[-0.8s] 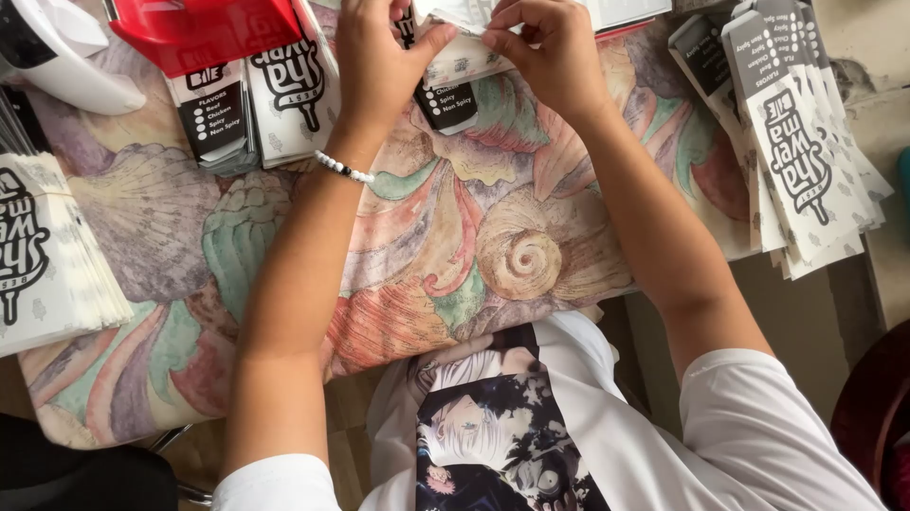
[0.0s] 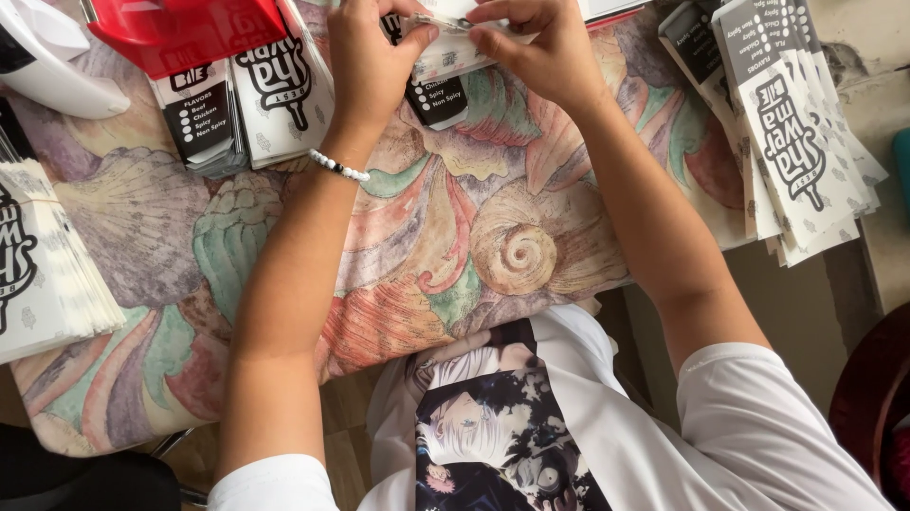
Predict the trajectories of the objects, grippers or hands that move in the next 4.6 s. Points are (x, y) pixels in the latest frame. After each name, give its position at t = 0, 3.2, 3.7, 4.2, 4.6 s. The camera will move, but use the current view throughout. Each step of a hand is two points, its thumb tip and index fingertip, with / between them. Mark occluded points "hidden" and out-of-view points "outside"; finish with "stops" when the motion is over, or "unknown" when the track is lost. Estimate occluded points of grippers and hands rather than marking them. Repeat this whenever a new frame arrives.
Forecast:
printed shawarma wrapper sheet: hidden outside outside outside (517, 160)
left hand: (437, 28)/(414, 17) outside unknown

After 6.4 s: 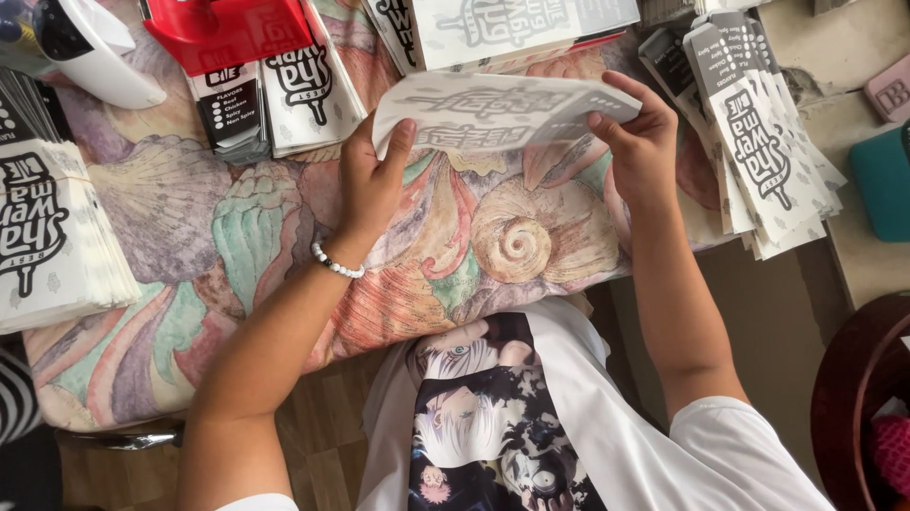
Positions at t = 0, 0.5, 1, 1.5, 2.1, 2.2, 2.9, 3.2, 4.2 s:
printed shawarma wrapper sheet: (505, 114) (504, 104) (485, 104) (534, 182) (504, 226) stops
left hand: (412, 125)/(419, 105) (422, 130)/(429, 113) (421, 131)/(427, 113) (390, 229)/(436, 191) (438, 159)/(438, 147) (436, 160)/(437, 149) (433, 156)/(426, 160) (434, 155)/(434, 155) (409, 155)/(415, 163)
right hand: (589, 120)/(604, 78) (601, 105)/(636, 53) (537, 66)/(540, 57) (550, 91)/(555, 83) (488, 149)/(483, 152) (487, 150)/(483, 151) (500, 153)/(461, 141) (492, 161)/(462, 153) (495, 156)/(460, 158)

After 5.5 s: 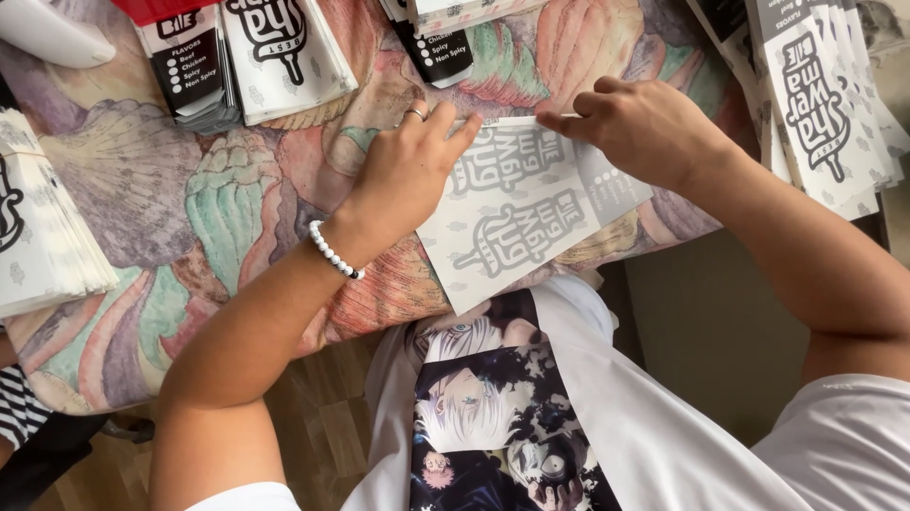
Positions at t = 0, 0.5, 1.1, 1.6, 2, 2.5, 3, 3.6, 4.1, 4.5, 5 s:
printed shawarma wrapper sheet: (523, 202) (523, 200) (528, 195) (511, 215) (516, 200) (506, 203) (508, 202) (586, 141) (553, 85) (560, 76) (556, 151)
left hand: (417, 143)/(477, 118) (437, 148)/(491, 120) (455, 160)/(501, 112) (455, 146)/(471, 125) (430, 139)/(475, 117) (448, 130)/(462, 121) (544, 146)/(510, 95) (535, 107)/(527, 102) (470, 115)/(474, 109) (475, 140)/(480, 129) (419, 134)/(404, 79)
right hand: (608, 117)/(539, 110) (593, 119)/(522, 109) (650, 117)/(630, 115) (508, 154)/(500, 144) (612, 130)/(593, 114) (527, 131)/(525, 126) (603, 122)/(591, 119) (676, 140)/(856, 36) (591, 114)/(641, 59) (599, 105)/(599, 101) (564, 89)/(561, 81)

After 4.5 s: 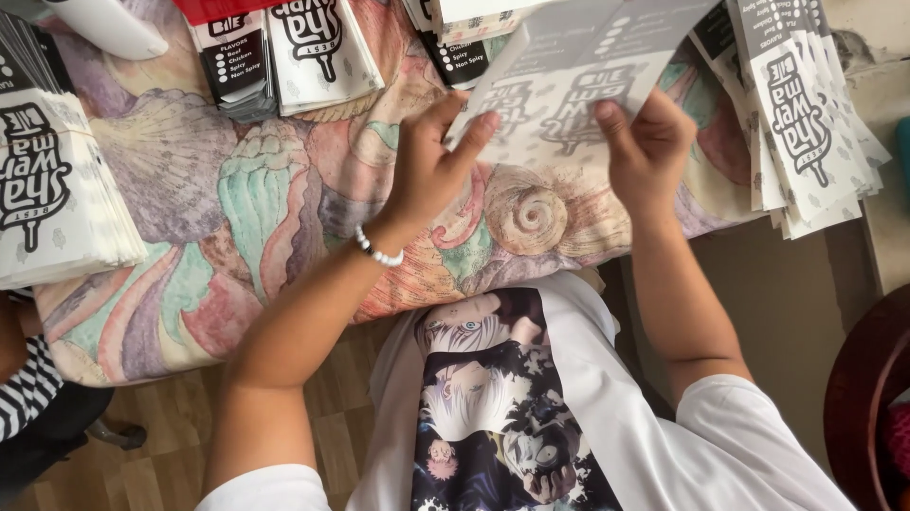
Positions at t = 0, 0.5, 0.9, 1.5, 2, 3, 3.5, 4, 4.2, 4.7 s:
printed shawarma wrapper sheet: (569, 78) (562, 154) (541, 142) (552, 147) (560, 156) (553, 157) (557, 156) (559, 158) (558, 156) (565, 158)
left hand: (494, 129)/(498, 123) (445, 122)/(431, 79) (439, 120)/(440, 114) (446, 171)/(452, 171) (454, 192)/(457, 190) (451, 188)/(460, 189) (444, 188)/(451, 191) (455, 190)/(477, 189) (463, 191)/(472, 191) (472, 189)/(471, 192)
right hand: (603, 105)/(602, 104) (570, 97)/(568, 92) (547, 82)/(549, 82) (509, 212)/(499, 200) (514, 204)/(510, 205) (541, 194)/(545, 195) (591, 188)/(583, 189) (591, 190)/(585, 194) (548, 197)/(546, 199) (625, 190)/(621, 193)

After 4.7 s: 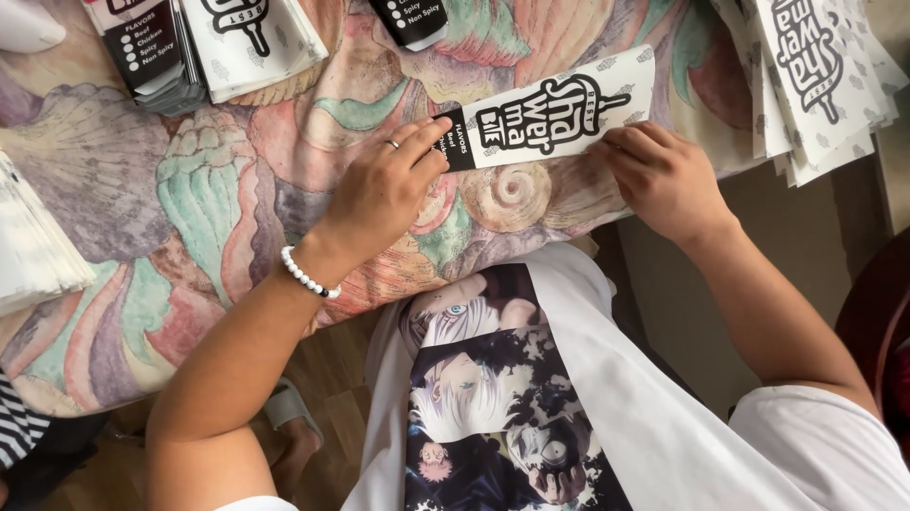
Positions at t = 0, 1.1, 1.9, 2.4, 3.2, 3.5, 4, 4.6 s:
left hand: (436, 166)/(436, 168) (438, 163)/(437, 178) (443, 172)/(459, 164) (427, 180)/(490, 158) (438, 182)/(480, 153) (457, 172)/(489, 163) (458, 175)/(491, 172) (471, 170)/(480, 171)
right hand: (607, 149)/(603, 152) (546, 137)/(526, 119) (643, 55)/(629, 66) (594, 156)/(565, 148) (605, 149)/(597, 144) (585, 161)/(568, 150) (542, 98)/(513, 83) (588, 168)/(575, 164)

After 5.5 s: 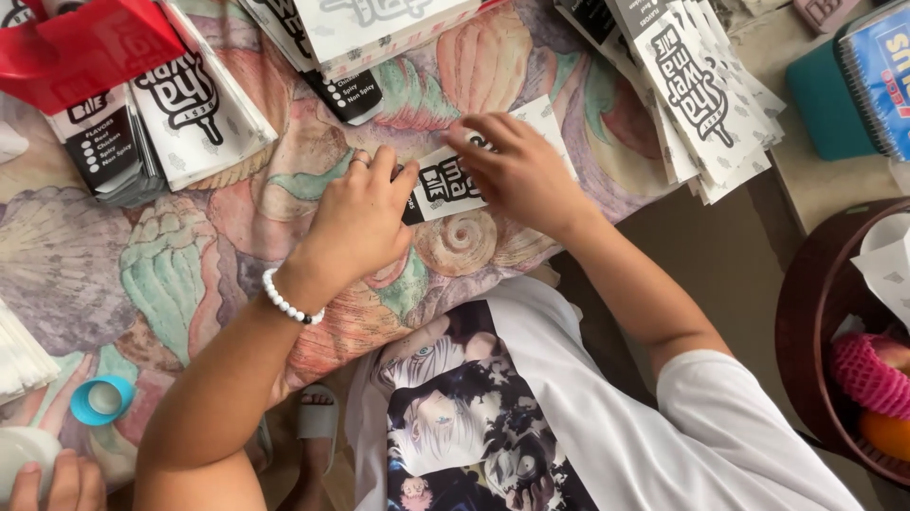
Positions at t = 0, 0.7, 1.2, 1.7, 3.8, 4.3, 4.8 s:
printed shawarma wrapper sheet: (462, 180) (456, 188) (464, 190) (477, 170) hidden hidden hidden
printed shawarma wrapper sheet: (387, 17) (387, 17) (387, 17) (387, 17) hidden hidden (438, 13)
left hand: (392, 224)/(408, 174) (406, 183)/(403, 168) (400, 195)/(398, 206) (437, 165)/(409, 182) unknown
right hand: (467, 159)/(446, 143) (436, 164)/(446, 148) (498, 164)/(522, 157) (488, 149)/(519, 152) unknown

